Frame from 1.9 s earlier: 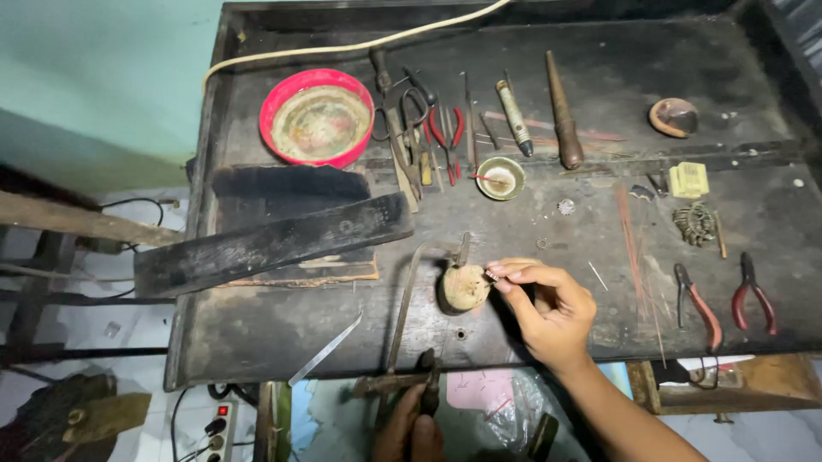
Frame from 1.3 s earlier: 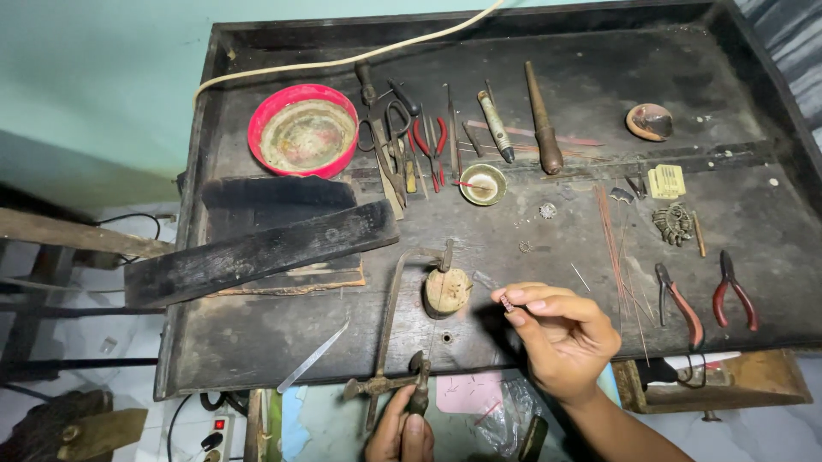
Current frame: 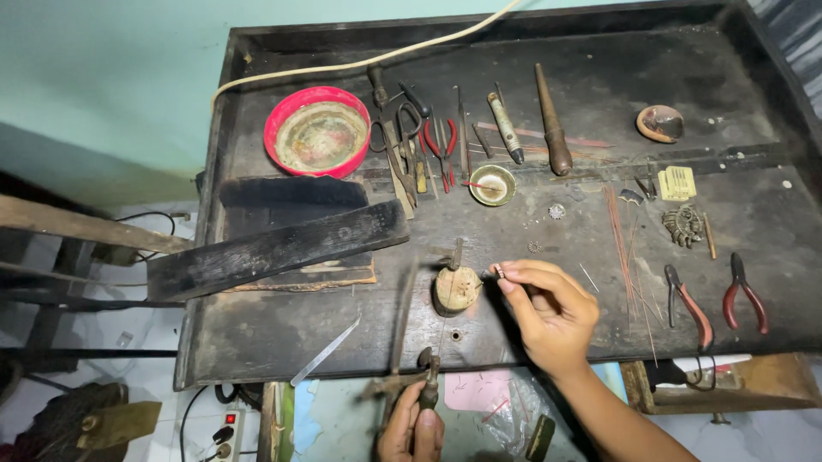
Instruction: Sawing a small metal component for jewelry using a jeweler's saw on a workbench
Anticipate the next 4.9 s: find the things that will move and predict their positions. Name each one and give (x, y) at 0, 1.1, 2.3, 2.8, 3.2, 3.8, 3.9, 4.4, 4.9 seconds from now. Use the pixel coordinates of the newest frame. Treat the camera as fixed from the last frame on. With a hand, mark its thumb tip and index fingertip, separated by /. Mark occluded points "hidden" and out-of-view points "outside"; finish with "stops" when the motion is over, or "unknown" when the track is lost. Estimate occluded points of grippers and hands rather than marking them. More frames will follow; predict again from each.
jeweler's saw: (401, 327) (515, 317) (510, 308) (506, 301) (507, 297) (507, 306) (506, 310) (513, 314) (513, 339)
small metal jewelry piece: (497, 272) (472, 282) stops
left hand: (428, 411)/(429, 383) (451, 390)/(452, 347) (451, 383)/(454, 340) (449, 376)/(451, 336) (451, 370)/(453, 329) (449, 385)/(446, 342) (445, 392)/(447, 352) (450, 387)/(451, 406) (442, 410)/(445, 384)
right hand: (505, 278)/(508, 278) (478, 288)/(481, 286) stops

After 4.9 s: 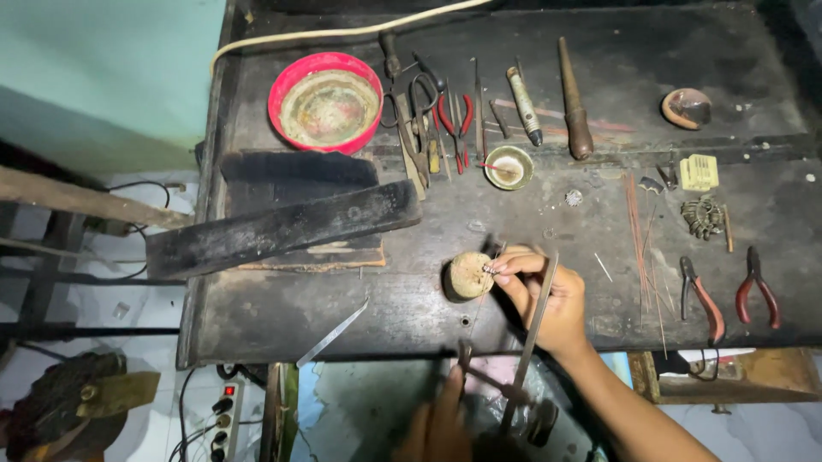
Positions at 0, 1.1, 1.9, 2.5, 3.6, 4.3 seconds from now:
jeweler's saw: (533, 331) (534, 329) (534, 338) (535, 323) (433, 315) (425, 303)

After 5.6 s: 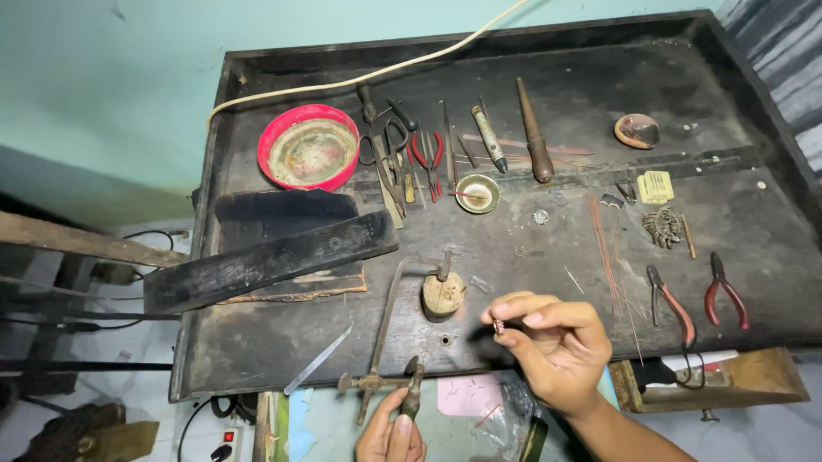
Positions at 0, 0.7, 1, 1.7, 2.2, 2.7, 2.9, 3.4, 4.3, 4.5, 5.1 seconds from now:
jeweler's saw: (384, 327) (382, 326) (381, 327) (384, 327) (399, 337) (492, 322) (495, 320) (494, 317) (494, 317) (495, 317) (495, 309)
small metal jewelry piece: (498, 326) (509, 337) (507, 334) (488, 293) (470, 276) (456, 283) stops
left hand: (407, 417)/(408, 389) (405, 415)/(408, 389) (405, 415)/(408, 389) (409, 417)/(411, 388) (413, 432)/(414, 399) (429, 399)/(426, 362) (433, 395)/(429, 355) (435, 391)/(432, 355) (435, 392)/(433, 353) (434, 393)/(432, 353) (436, 389)/(438, 346)
right hand: (504, 336)/(535, 326) (509, 354)/(554, 334) (507, 353)/(552, 330) (497, 305)/(504, 299) (480, 282)/(481, 271) (465, 288)/(466, 286) stops

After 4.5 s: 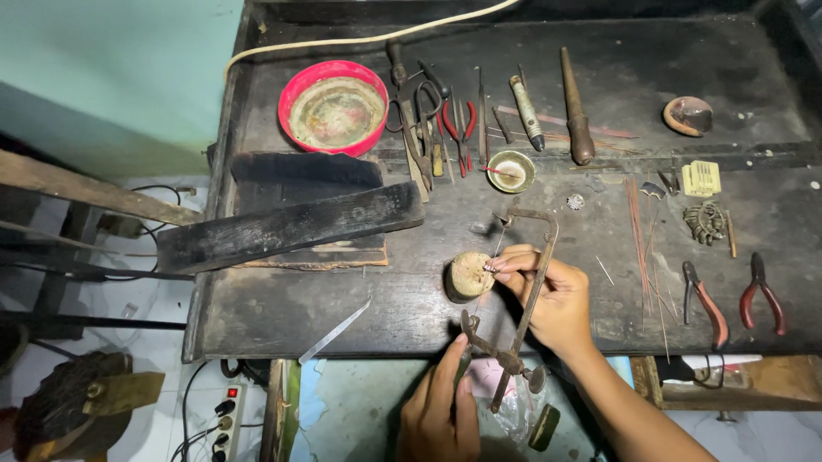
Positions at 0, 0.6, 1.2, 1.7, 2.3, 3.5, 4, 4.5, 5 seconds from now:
jeweler's saw: (532, 305) (535, 298) (533, 298) (540, 296) (537, 324) (540, 310) (535, 333) stops
left hand: (461, 379)/(461, 338) (466, 376)/(470, 331) (468, 369)/(470, 330) (470, 368)/(472, 325) (455, 397)/(462, 359) (465, 375)/(466, 335) (454, 399)/(464, 363) (457, 408)/(461, 375) (452, 405)/(462, 372)

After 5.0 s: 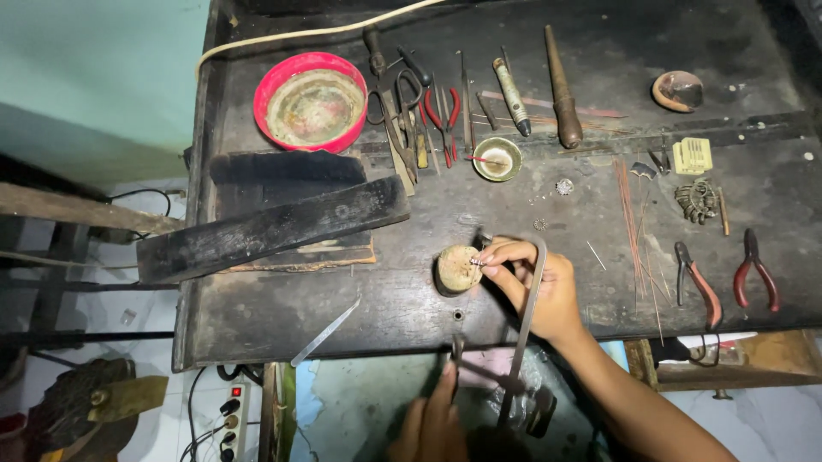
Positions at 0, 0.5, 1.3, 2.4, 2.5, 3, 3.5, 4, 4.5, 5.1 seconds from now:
jeweler's saw: (525, 327) (526, 318) (521, 317) (417, 291) (420, 283) (415, 287) (395, 304) stops
small metal jewelry piece: (477, 261) (477, 262) (477, 261) (478, 260) (479, 260) (479, 260) (479, 259) (527, 287) (540, 310) (538, 318)
left hand: (445, 403)/(454, 369) (456, 385)/(462, 373) (444, 390)/(453, 356) (436, 392)/(454, 361) (439, 382)/(452, 354) (438, 389)/(450, 357) (413, 397)/(426, 374) (422, 389)/(423, 361) stops
right hand: (485, 269)/(492, 265) (486, 269)/(491, 267) (485, 268)/(489, 266) (487, 266)/(491, 266) (488, 266)/(491, 266) (488, 266)/(492, 266) (489, 264)/(494, 264) (529, 298)/(560, 290) (542, 325)/(586, 311) (530, 331)/(587, 325)

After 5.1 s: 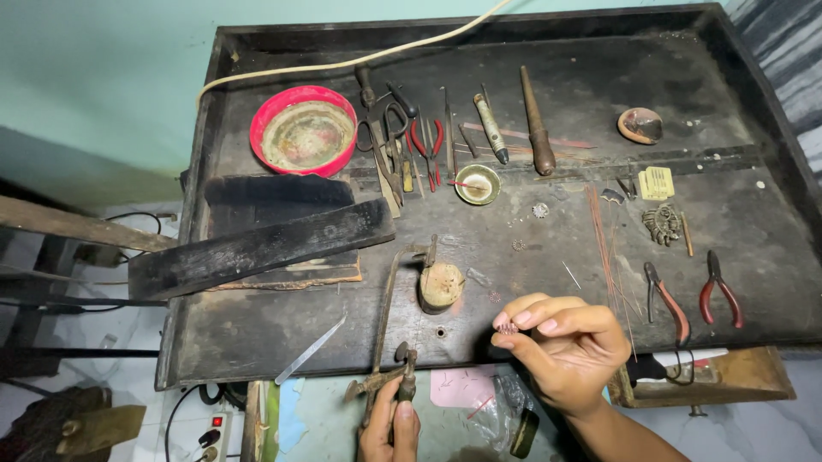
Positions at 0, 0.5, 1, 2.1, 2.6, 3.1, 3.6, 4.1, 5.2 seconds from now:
jeweler's saw: (383, 325) (382, 323) (384, 323) (497, 337) (497, 317) stops
small metal jewelry piece: (506, 329) (506, 334) (504, 327) (454, 276) stops
left hand: (405, 404)/(407, 380) (405, 404)/(407, 382) (406, 405)/(407, 381) (423, 410)/(421, 373) (428, 390)/(430, 353) (432, 388)/(434, 350) (429, 390)/(431, 350) (430, 391)/(431, 351) (428, 384)/(432, 345)
right hand: (499, 341)/(549, 334) (502, 341)/(548, 345) (497, 342)/(543, 334) (465, 281)/(464, 275) (466, 280)/(467, 275) (464, 282)/(467, 277) stops

